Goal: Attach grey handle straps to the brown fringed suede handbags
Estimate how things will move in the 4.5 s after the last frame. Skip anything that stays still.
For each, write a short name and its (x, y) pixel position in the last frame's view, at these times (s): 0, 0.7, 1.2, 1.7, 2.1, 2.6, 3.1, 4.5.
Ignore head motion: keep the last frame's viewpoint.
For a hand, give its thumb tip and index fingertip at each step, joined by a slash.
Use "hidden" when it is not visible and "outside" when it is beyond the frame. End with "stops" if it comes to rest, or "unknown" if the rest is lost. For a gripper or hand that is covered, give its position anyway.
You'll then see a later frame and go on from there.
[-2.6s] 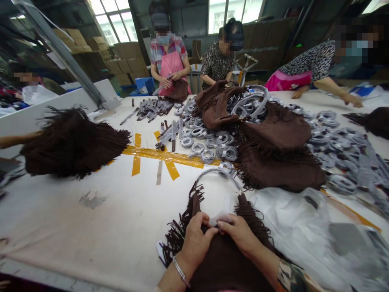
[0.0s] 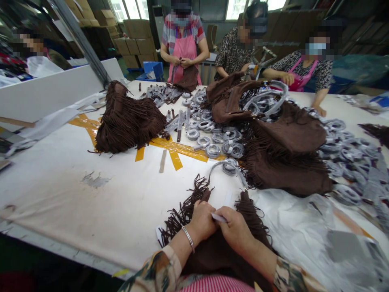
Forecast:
left hand: (220, 221)/(216, 224) (216, 213)/(217, 219) (216, 222)/(214, 222) (216, 222)/(214, 223) (209, 220)/(216, 224) (216, 218)/(213, 225) (216, 221)/(217, 224) (216, 225)/(220, 226)
right hand: (217, 216)/(215, 221) (223, 212)/(221, 214) (226, 210)/(222, 208) (217, 219)/(218, 222) (216, 215)/(223, 221) (217, 215)/(222, 222) (218, 217)/(221, 223) (235, 207)/(232, 206)

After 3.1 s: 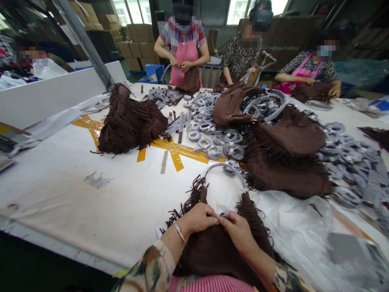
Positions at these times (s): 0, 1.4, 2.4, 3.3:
brown fringed suede handbag: (216, 250) (224, 249) stops
left hand: (217, 222)/(218, 225) (217, 226)/(221, 227) (212, 225)/(214, 244) (210, 231)/(213, 243)
right hand: (219, 217)/(222, 224) (236, 208)/(233, 207) (219, 233)/(219, 242) (214, 228)/(212, 236)

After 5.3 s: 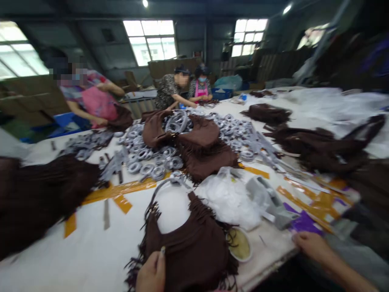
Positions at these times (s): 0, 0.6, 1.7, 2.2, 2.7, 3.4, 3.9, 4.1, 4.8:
brown fringed suede handbag: hidden (168, 270) (165, 264) (166, 261) (166, 256) (166, 264) (165, 267) (165, 267) (160, 265)
right hand: (287, 236)/(296, 247) (158, 257)/(162, 262) (166, 263)/(166, 271) (170, 263)/(173, 270) (160, 263)/(170, 266) (164, 249)/(163, 255) (159, 256)/(161, 260) (158, 258)/(160, 260) (167, 263)/(162, 269)

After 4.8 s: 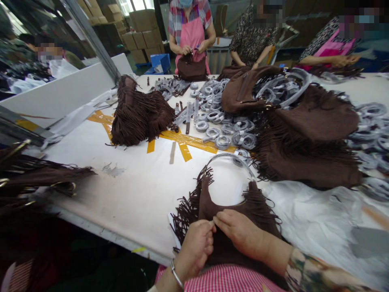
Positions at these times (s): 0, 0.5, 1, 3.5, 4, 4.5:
brown fringed suede handbag: (230, 235) (231, 235) (225, 235) hidden outside outside
brown fringed suede handbag: (321, 116) (321, 116) (321, 116) (321, 116) (321, 116) (316, 135)
left hand: (213, 224)/(214, 231) (213, 225)/(213, 231) (202, 207)/(200, 212) unknown
right hand: (222, 229)/(216, 228) (223, 226)/(216, 222) (247, 230)/(241, 226) unknown

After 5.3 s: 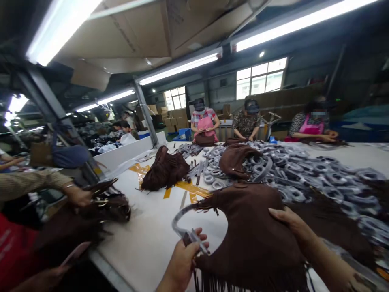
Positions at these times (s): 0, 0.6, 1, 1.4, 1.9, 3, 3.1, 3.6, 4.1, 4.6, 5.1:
brown fringed suede handbag: (255, 231) (229, 248) (212, 251) (219, 276) (223, 268) (221, 259) (211, 252) (215, 251) (215, 255) (214, 257) (214, 264)
left hand: (201, 238)/(201, 230) (174, 223)/(173, 218) (183, 206)/(181, 203) (190, 209)/(186, 203) (217, 229)/(213, 231) (216, 231)/(216, 232) (226, 248)/(230, 255) (222, 224)/(230, 231) (226, 234)/(235, 243) (232, 245)/(234, 252) (220, 260)/(224, 273)
right hand: (268, 209)/(261, 205) (255, 248)/(246, 243) (253, 290)/(253, 291) (216, 266)/(209, 258) (222, 249)/(220, 254) (224, 225)/(226, 235) (223, 224)/(226, 235) (225, 240)/(224, 247) (230, 259)/(235, 278) (240, 274)/(246, 291) (237, 288)/outside

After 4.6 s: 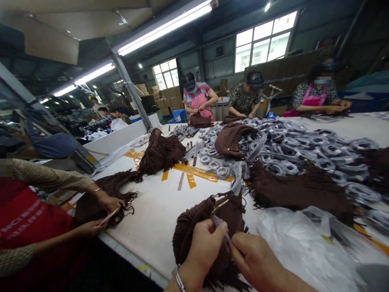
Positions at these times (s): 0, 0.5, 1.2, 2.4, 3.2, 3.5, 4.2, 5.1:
brown fringed suede handbag: (208, 231) (208, 237) (209, 240) (209, 236) (207, 233) (206, 232) stops
left hand: (225, 221)/(227, 226) (213, 234)/(217, 244) (214, 238)/(214, 257) (214, 227)/(219, 227) (209, 220)/(209, 222) (208, 220)/(209, 223) (203, 216)/(208, 217) (197, 213)/(200, 213)
right hand: (232, 244)/(237, 258) (229, 256)/(229, 265) (219, 237)/(231, 252) (216, 241)/(225, 257) (227, 260)/(222, 246) (228, 251)/(217, 248) (229, 251)/(228, 262) (231, 262)/(225, 264)

